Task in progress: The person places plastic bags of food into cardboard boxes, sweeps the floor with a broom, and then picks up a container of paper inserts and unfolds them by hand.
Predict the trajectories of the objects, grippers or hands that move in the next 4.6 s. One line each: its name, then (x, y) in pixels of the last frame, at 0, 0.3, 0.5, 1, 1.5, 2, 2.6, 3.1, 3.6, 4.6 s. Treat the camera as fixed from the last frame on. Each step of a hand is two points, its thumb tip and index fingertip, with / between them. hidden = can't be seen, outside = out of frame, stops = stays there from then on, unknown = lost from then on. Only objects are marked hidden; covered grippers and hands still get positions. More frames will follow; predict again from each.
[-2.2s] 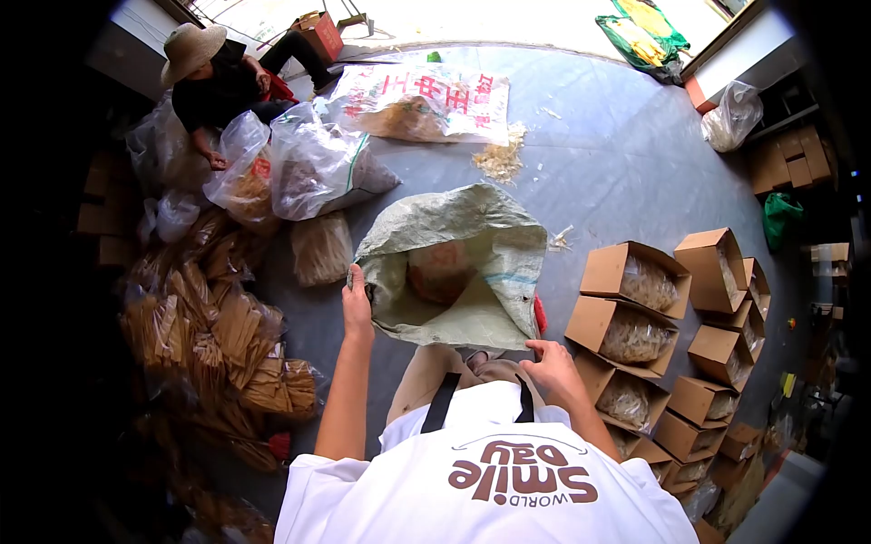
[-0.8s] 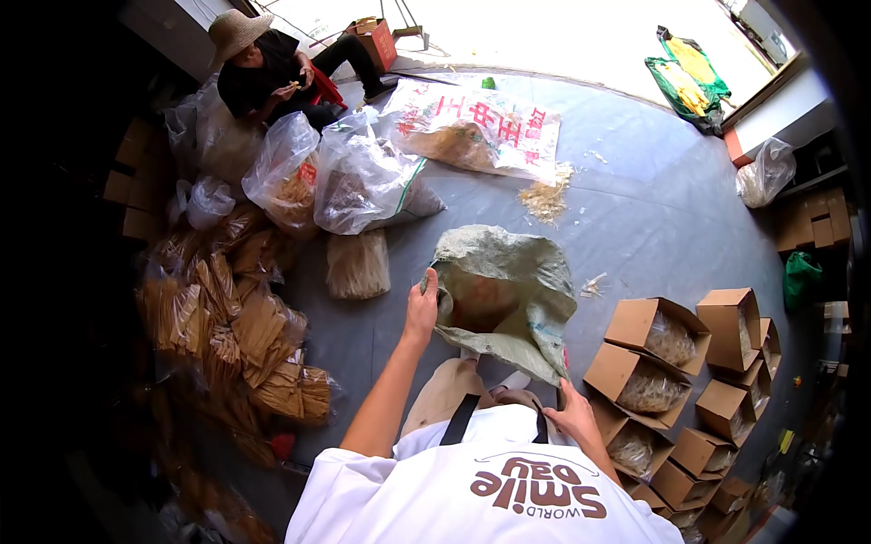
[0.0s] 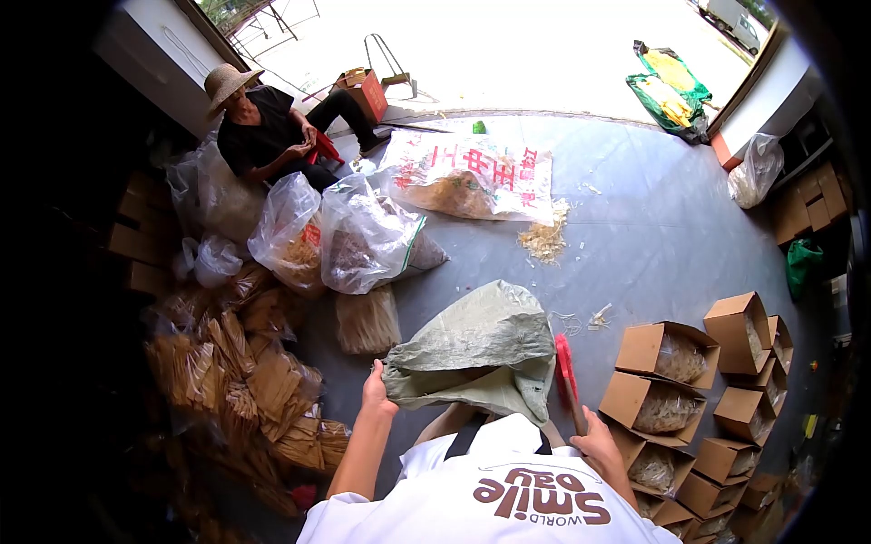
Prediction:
green woven sack: (479, 351) (454, 342) (427, 339) (391, 324) (383, 328) (398, 327) stops
red broom with wooden handle: (568, 381) (561, 379) (563, 376) (559, 374) (564, 378) (587, 396) (588, 394) (591, 320) (573, 358) (615, 349)
left hand: (381, 357)/(401, 357) (339, 353)/(364, 347) (305, 347)/(330, 340) (289, 315)/(303, 308) (273, 311)/(276, 311) (344, 378)/(327, 393) (444, 411)/(430, 405) (416, 465)/(408, 462) (436, 464)/(429, 459) (441, 442)/(433, 439)
right hand: (573, 439)/(589, 404) (585, 427)/(595, 395) (577, 426)/(586, 395) (576, 421)/(585, 391) (594, 428)/(607, 401) (606, 455)/(602, 462) (589, 526)/(598, 512) (610, 420)/(615, 407) (610, 479)/(615, 464) (627, 484)/(634, 474)

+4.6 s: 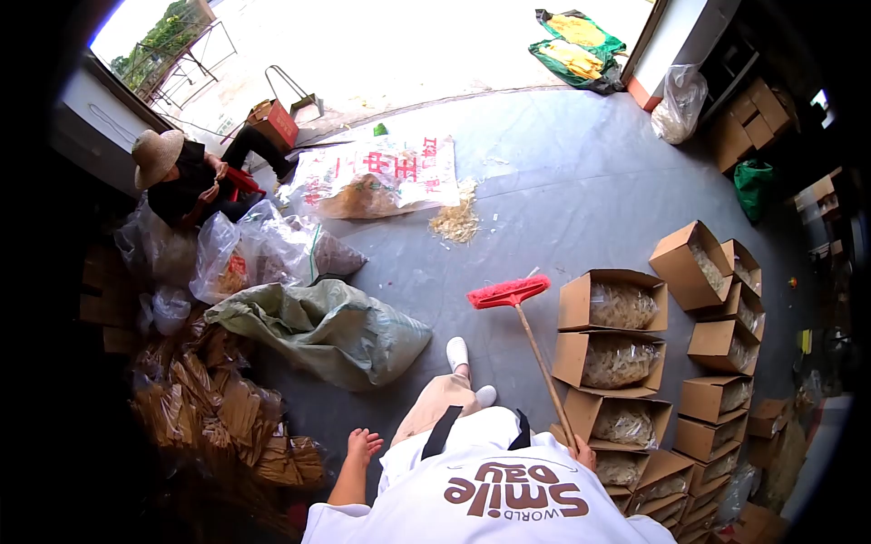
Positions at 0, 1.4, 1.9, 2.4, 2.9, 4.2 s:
red broom with wooden handle: (519, 307) (502, 210) (501, 157) (552, 137) (516, 147) (437, 214)
left hand: (365, 429)/(361, 428) (408, 362)/(405, 366) (445, 359)/(441, 365) (461, 373)/(455, 370) (469, 386)/(466, 390) (452, 436)/(451, 435)
right hand: (570, 448)/(577, 435) (590, 282)/(590, 275) (605, 211)/(603, 203) (594, 187)/(593, 186) (569, 186)/(568, 185) (517, 249)/(520, 250)

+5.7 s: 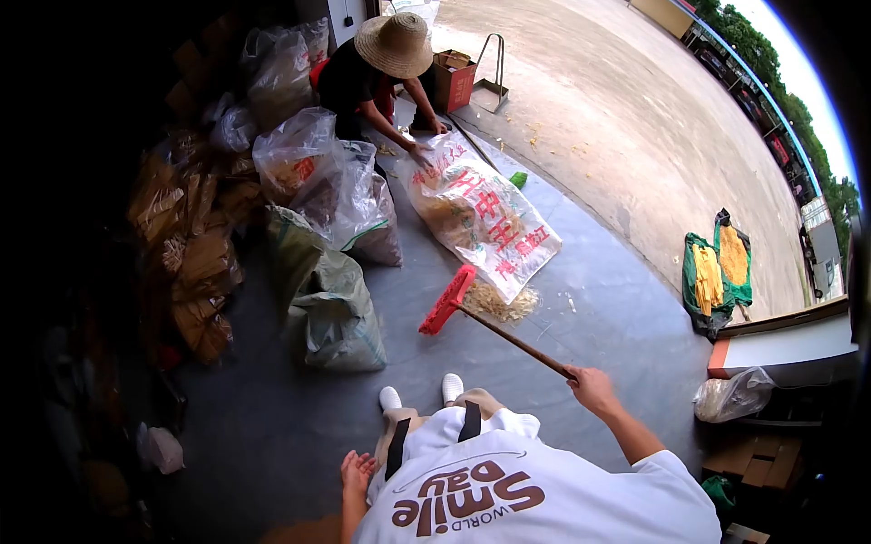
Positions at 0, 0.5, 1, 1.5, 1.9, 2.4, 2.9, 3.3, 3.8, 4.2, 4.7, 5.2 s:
red broom with wooden handle: (460, 307) (402, 294) (418, 308) (480, 290) (449, 335) (422, 340) (381, 359) (348, 371) (328, 309) (333, 292) (284, 188) hidden
left hand: (352, 454)/(352, 449) (353, 479)/(354, 476) (353, 479)/(352, 476) (350, 459)/(351, 455) (349, 466)/(349, 463) (384, 504)/(384, 500) (355, 497)/(357, 493) (362, 510)/(362, 508) (362, 532)/(366, 527) (343, 522)/(348, 518) (274, 495)/(280, 493) (286, 500)/(292, 498)
right hand: (573, 382)/(568, 367) (506, 363)/(499, 349) (527, 356)/(523, 353) (586, 364)/(577, 353) (555, 360)/(553, 355) (501, 350)/(492, 346) (427, 341)/(424, 334) (363, 323)/(366, 323) (312, 220)/(317, 223) (288, 203)/(290, 200) (278, 219)/(284, 201) (218, 350)/(220, 349)

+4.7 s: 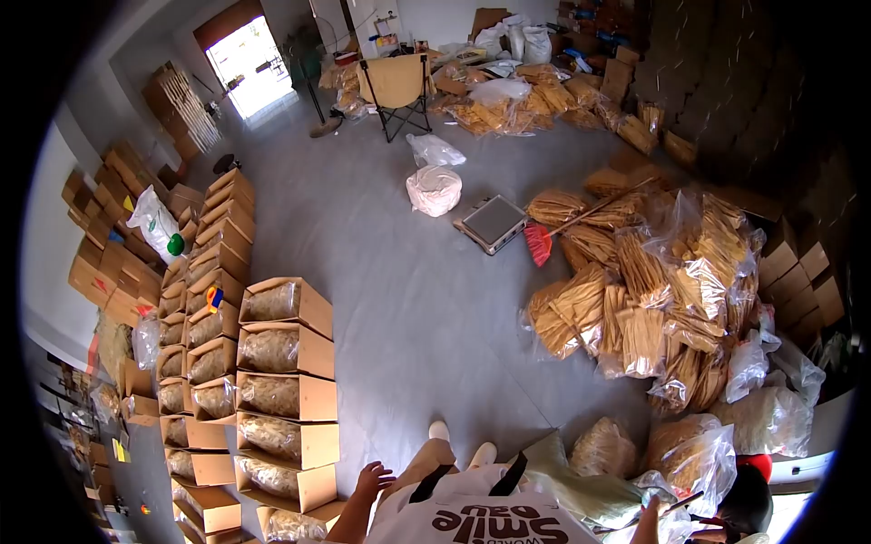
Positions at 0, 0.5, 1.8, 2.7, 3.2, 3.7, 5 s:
left hand: (379, 467)/(380, 462) (368, 434)/(369, 433) (332, 279)/(337, 282) (289, 192)/(293, 196) (259, 177)/(261, 181) (251, 158)/(253, 162) (246, 121)/(248, 124)
right hand: (651, 496)/(663, 498) (556, 426)/(556, 422) (412, 167)/(412, 170) (356, 138)/(356, 141) (336, 128)/(337, 130) (316, 122)/(316, 123) (283, 102)/(285, 104)

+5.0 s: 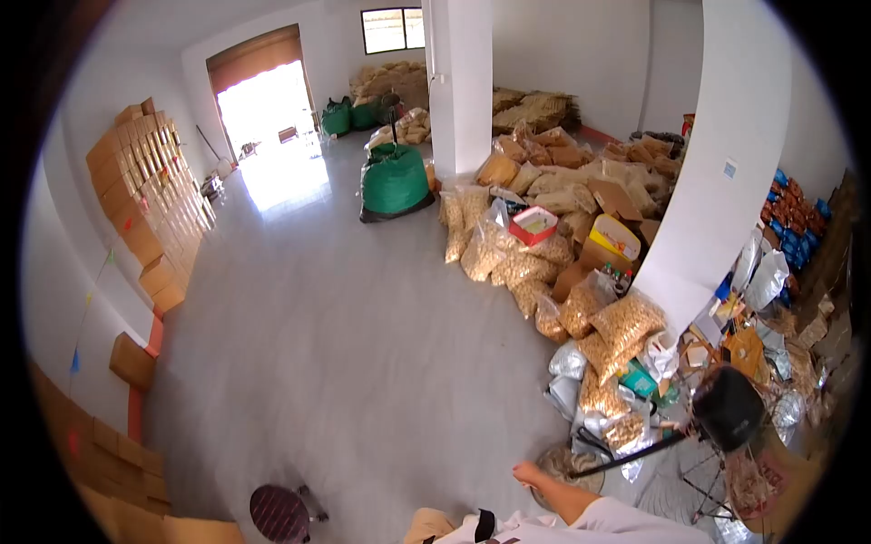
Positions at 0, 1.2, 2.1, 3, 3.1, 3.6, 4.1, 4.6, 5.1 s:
red cardboard container with white interior: (532, 224) (532, 224) (532, 224) (534, 213) (533, 210) (467, 207) (397, 256) (355, 290) (326, 321)
stack of green and yellow paper inserts: (535, 223) (535, 223) (535, 223) (536, 214) (535, 211) (469, 208) (400, 252) (339, 296) (324, 313)
left hand: (384, 534)/(387, 532) (400, 297)/(400, 303) (409, 243)/(409, 252) (450, 222)/(448, 229) (452, 222)/(450, 229) (440, 227)/(435, 240) (401, 263)/(405, 271) (393, 275)/(375, 301) (359, 277)/(353, 317)
right hand: (515, 474)/(512, 472) (519, 304)/(519, 305) (523, 253)/(526, 253) (531, 217)/(533, 219) (531, 211)/(533, 213) (476, 201)/(477, 203) (430, 226)/(427, 227) (365, 246)/(361, 250) (300, 304)/(274, 310)

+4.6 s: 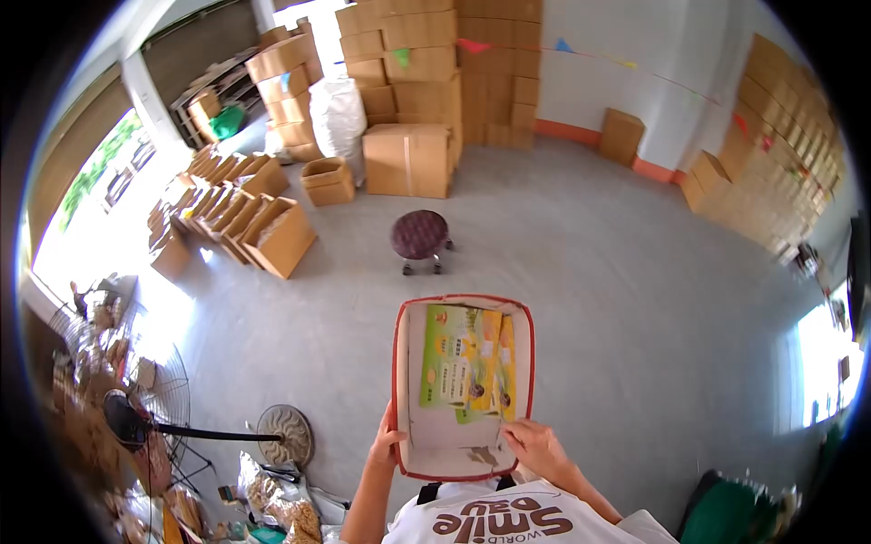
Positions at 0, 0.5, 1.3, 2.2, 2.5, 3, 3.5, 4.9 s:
red cardboard container with white interior: (463, 388) (428, 315) (334, 232) (279, 219) (269, 198) (273, 176) (271, 157) (235, 187)
stack of green and yellow paper inserts: (468, 362) (412, 302) (326, 251) (277, 191) (276, 178) (280, 165) (277, 149) (237, 181)
left hand: (409, 436)/(408, 395) (388, 371)/(372, 340) (298, 269)/(297, 255) (268, 224)/(262, 237) (258, 204)/(254, 217) (259, 182)/(257, 192) (268, 159)/(263, 173) (279, 172)/(288, 181)
right hand: (504, 439)/(503, 428) (436, 287)/(437, 246) (344, 230)/(346, 227) (293, 179)/(295, 178) (295, 166)/(296, 166) (297, 153)/(299, 153) (291, 141)/(290, 139) (243, 178)/(243, 179)

